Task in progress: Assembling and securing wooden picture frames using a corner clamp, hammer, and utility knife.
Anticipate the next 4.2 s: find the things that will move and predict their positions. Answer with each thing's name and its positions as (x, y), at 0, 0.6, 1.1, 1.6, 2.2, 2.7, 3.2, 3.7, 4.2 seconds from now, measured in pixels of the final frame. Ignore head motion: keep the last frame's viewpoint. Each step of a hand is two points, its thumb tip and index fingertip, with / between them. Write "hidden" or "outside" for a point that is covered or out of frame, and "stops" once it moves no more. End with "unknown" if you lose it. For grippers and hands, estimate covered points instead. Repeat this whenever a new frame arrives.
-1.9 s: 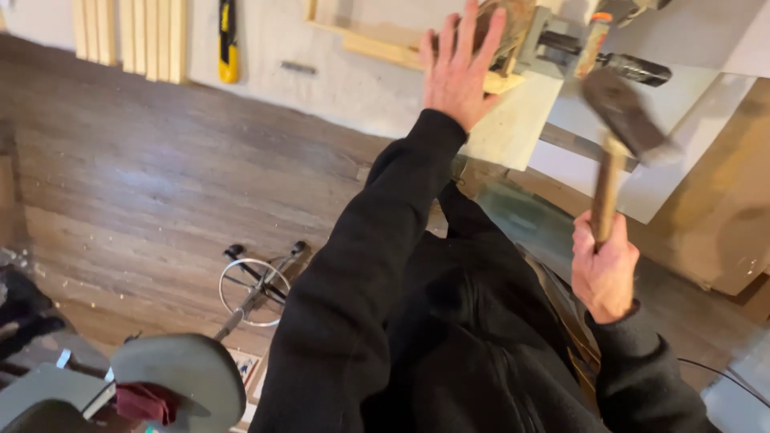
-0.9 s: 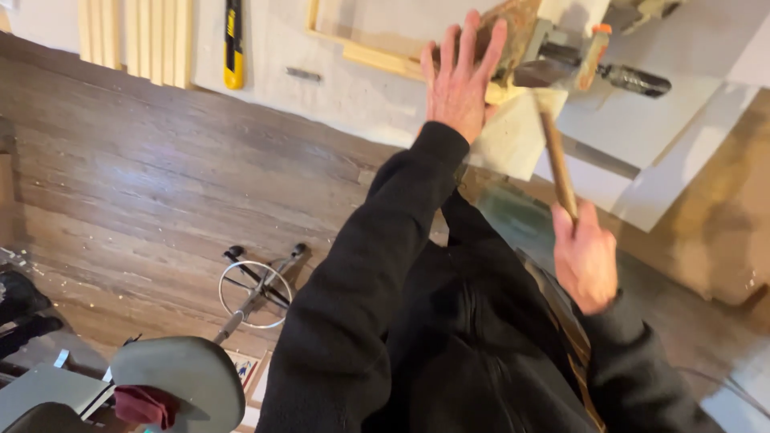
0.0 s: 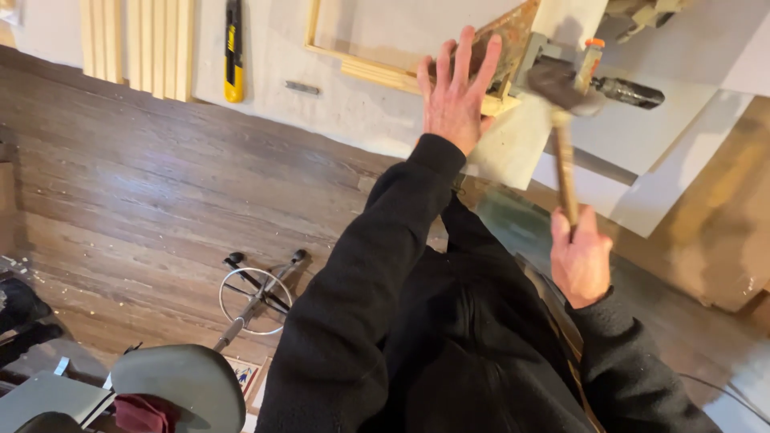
hammer: (562, 142) (543, 145) outside outside stops
rusty triangular plate: (505, 43) (510, 44) (526, 71) stops
black clamp screw handle: (630, 93) (630, 93) (630, 93) (647, 127) (668, 101) (653, 110) (656, 115) (683, 96) (685, 90)
black clamp screw handle: hidden hidden hidden (445, 214) (451, 221) (449, 227) (445, 231) (444, 230) hidden
left hand: (492, 114)/(497, 37) (490, 122)/(498, 40) (500, 172)/(469, 114) (464, 205)/(444, 222) (476, 218)/(463, 226) (446, 225)/(455, 226) (459, 231)/(441, 222) (434, 220)/(450, 225) (489, 117)/(450, 68)
right hand: (560, 212)/(567, 213) (564, 211)/(578, 213) (720, 11)/outside (617, 116)/(620, 144) (635, 113)/(647, 103) (662, 110)/(652, 120) (659, 112)/(644, 119) (647, 118)/(686, 99) (676, 113)/(700, 99)

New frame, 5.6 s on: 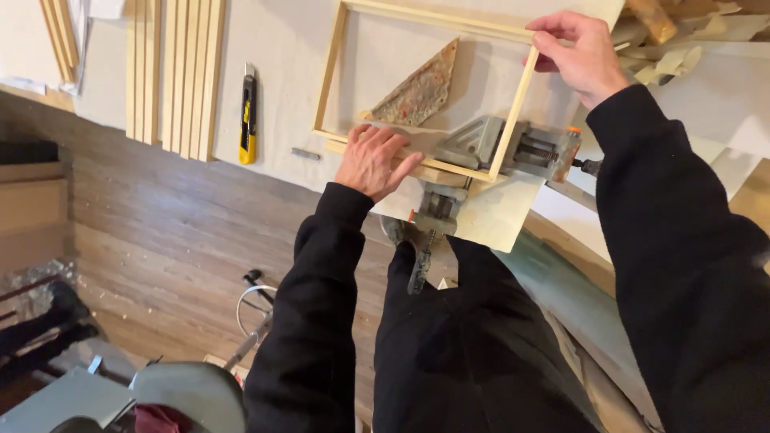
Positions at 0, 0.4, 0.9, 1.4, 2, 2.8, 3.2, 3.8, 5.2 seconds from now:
wooden picture frame: (427, 87) (336, 128) (43, 364) outside outside outside outside outside outside
left hand: (418, 156)/(404, 145) (272, 163)/(244, 118) (40, 365)/outside outside outside outside outside outside outside
right hand: (537, 35)/(531, 29) (503, 76)/(495, 94) (80, 359)/(34, 303) outside outside outside outside outside (235, 329)/(218, 283)

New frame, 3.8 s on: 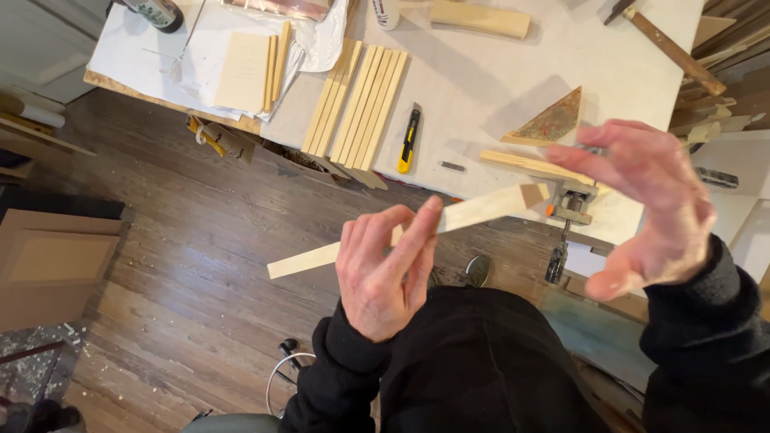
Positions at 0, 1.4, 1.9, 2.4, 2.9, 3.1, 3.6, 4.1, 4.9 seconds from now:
wooden picture frame: (409, 232) (418, 86) outside outside outside outside outside hidden hidden
left hand: (431, 233)/(434, 196) (293, 103)/(294, 74) outside outside outside outside outside (473, 121)/(500, 77) (460, 208)/(509, 172)
right hand: (579, 271)/(618, 145) (600, 190)/(568, 166) (610, 45)/(598, 29) outside outside outside (423, 132)/(441, 65) (505, 304)/(519, 189) (493, 196)/(508, 163)

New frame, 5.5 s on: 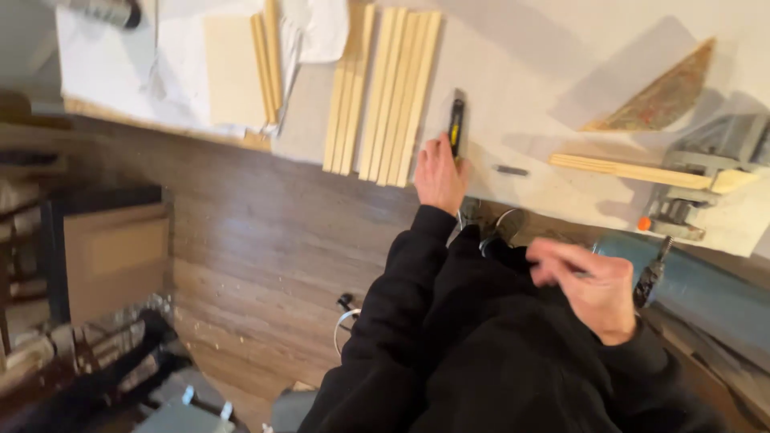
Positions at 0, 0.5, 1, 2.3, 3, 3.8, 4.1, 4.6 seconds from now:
yellow and black utility knife: (456, 127) (654, 249) outside outside outside outside outside outside
left hand: (463, 164)/(442, 137) (649, 270)/(638, 238) (703, 180)/(735, 154) (701, 180)/(734, 155) (700, 181)/(732, 157) (696, 184)/(732, 158) (716, 194)/(747, 156) (692, 246)/(686, 245)
right hand: (559, 254)/(547, 248) (668, 249)/(665, 206) outside outside (768, 205)/outside (760, 207)/outside outside (755, 255)/(755, 243)

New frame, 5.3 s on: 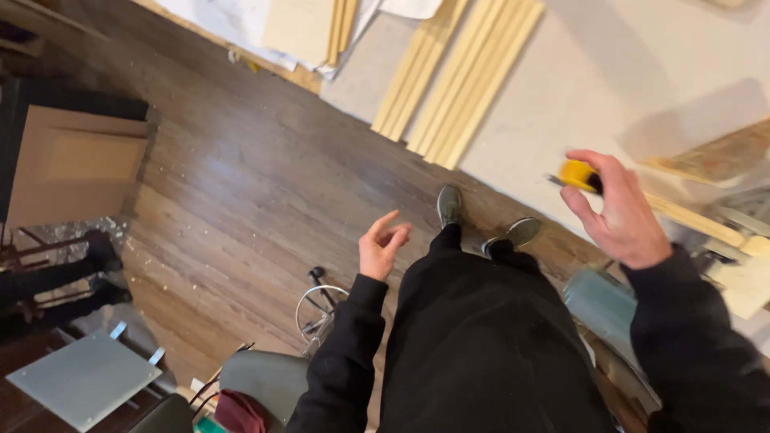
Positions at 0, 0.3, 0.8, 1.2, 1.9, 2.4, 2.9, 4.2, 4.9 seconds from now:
yellow and black utility knife: (584, 178) (547, 143) (542, 122) (537, 108) stops
pair of wooden strips: (457, 70) (457, 70) (457, 70) (457, 70) (453, 51) (443, 66) (423, 91) (505, 74) (496, 72)
wooden strip: (428, 67) (428, 67) (428, 67) (428, 67) (428, 67) (428, 67) (428, 67) (428, 67) (431, 39)
pair of wooden strips: (411, 65) (411, 65) (411, 65) (411, 65) (411, 65) (411, 65) (411, 65) (411, 65) (414, 28)
left hand: (398, 219)/(403, 225) (384, 206)/(385, 215) (384, 167)/(385, 164) (416, 130)/(413, 122) (431, 115)/(420, 86) (418, 133)/(407, 99) (399, 164)/(385, 130) (474, 142)/(466, 112) (406, 98)/(389, 64)
right hand: (570, 189)/(573, 160) (549, 160)/(520, 144) (543, 152)/(512, 128) (496, 173)/(488, 161) (483, 185)/(478, 175) (474, 188)/(469, 179) (471, 188)/(469, 177) (482, 182)/(483, 175) (442, 155)/(440, 143)

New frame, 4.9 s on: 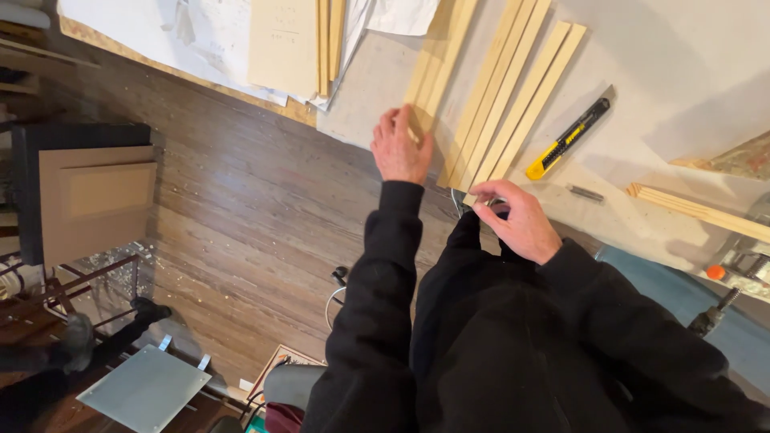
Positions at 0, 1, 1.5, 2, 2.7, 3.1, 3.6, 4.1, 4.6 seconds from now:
pair of wooden strips: (526, 111) (526, 107) (520, 109) (520, 108) (525, 105) (528, 103) (520, 98) (540, 106) (548, 112)
wooden strip: (445, 72) (464, 88) (456, 97) (449, 117) (457, 128) (494, 117) (489, 109) (506, 93) (518, 100)
pair of wooden strips: (427, 66) (441, 82) (437, 88) (437, 88) (437, 88) (437, 88) (437, 88) (437, 88) (446, 82)
left hand: (426, 138)/(405, 107) (441, 180)/(439, 156) (434, 186)/(428, 172) (422, 203)/(411, 183) (431, 232)/(419, 214) (462, 204)/(456, 185) (461, 197)/(454, 178) (477, 185)/(478, 167) (433, 171)/(411, 141)
right hand: (477, 206)/(473, 192) (481, 198)/(479, 181) (492, 189)/(489, 180) (482, 188)/(481, 176) (475, 188)/(472, 173) (501, 173)/(497, 150) (507, 176)/(488, 159) (514, 175)/(498, 155) (503, 214)/(528, 175)

